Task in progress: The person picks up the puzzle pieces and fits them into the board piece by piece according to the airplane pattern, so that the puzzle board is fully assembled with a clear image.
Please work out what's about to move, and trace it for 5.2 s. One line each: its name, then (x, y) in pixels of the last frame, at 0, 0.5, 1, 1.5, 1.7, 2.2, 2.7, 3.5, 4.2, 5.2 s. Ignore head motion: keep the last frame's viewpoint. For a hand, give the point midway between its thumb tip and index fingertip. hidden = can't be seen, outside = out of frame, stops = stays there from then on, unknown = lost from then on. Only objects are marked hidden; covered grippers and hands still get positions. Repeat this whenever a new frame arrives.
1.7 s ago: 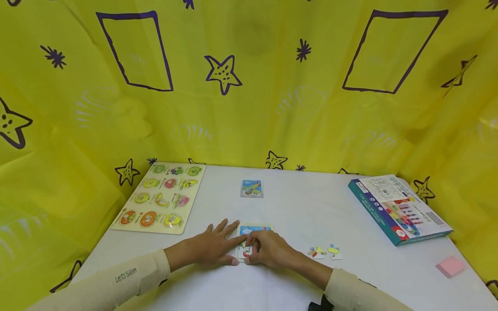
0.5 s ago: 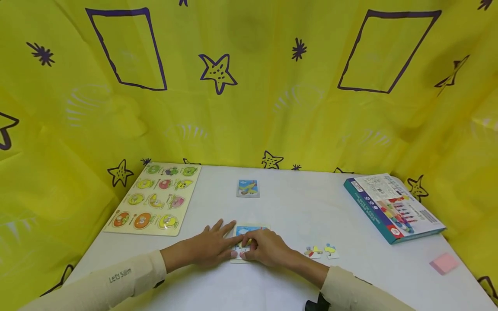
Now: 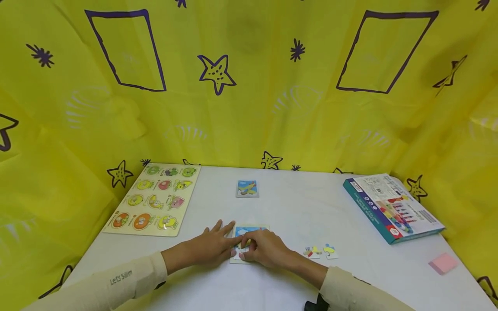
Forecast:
jigsaw piece with yellow and red pattern: (313, 252) (313, 252) (313, 252) (313, 252) (313, 252) (313, 252) (312, 251) (312, 250) (298, 252) (274, 250)
left hand: (244, 245) (244, 245) (244, 244) (243, 261) stops
right hand: (245, 254) (244, 255) (246, 254) (267, 247) (284, 242) (315, 246) (316, 252) (316, 253) (300, 255) (277, 255)

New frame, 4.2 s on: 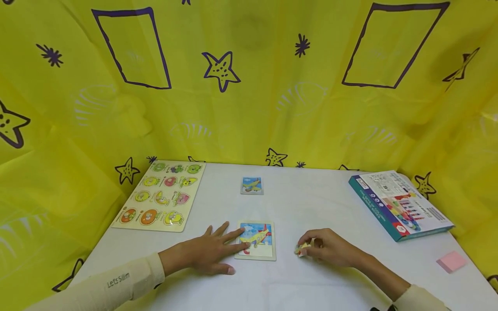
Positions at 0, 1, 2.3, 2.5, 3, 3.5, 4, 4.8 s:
jigsaw piece with yellow and red pattern: (303, 249) (278, 246) (260, 248) (257, 248) stops
right hand: (304, 252) (281, 251) (263, 253) stops

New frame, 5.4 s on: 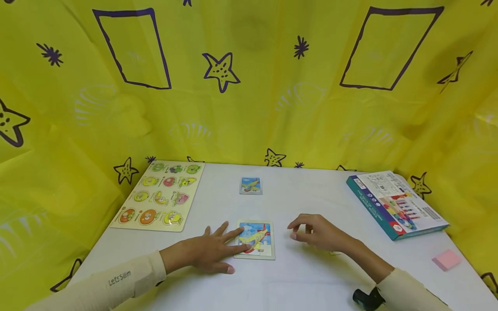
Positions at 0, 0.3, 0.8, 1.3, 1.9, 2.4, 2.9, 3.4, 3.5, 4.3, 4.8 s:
jigsaw piece with yellow and blue pattern: (333, 247) (333, 247) (333, 247) (334, 246) (335, 246) (333, 243) (322, 246) (303, 249) (298, 249) (264, 249) (264, 249)
right hand: (293, 235) (323, 236) (336, 245) (338, 249) (337, 247) (335, 246) (326, 245) (306, 250) (302, 251) (271, 254) (272, 253)

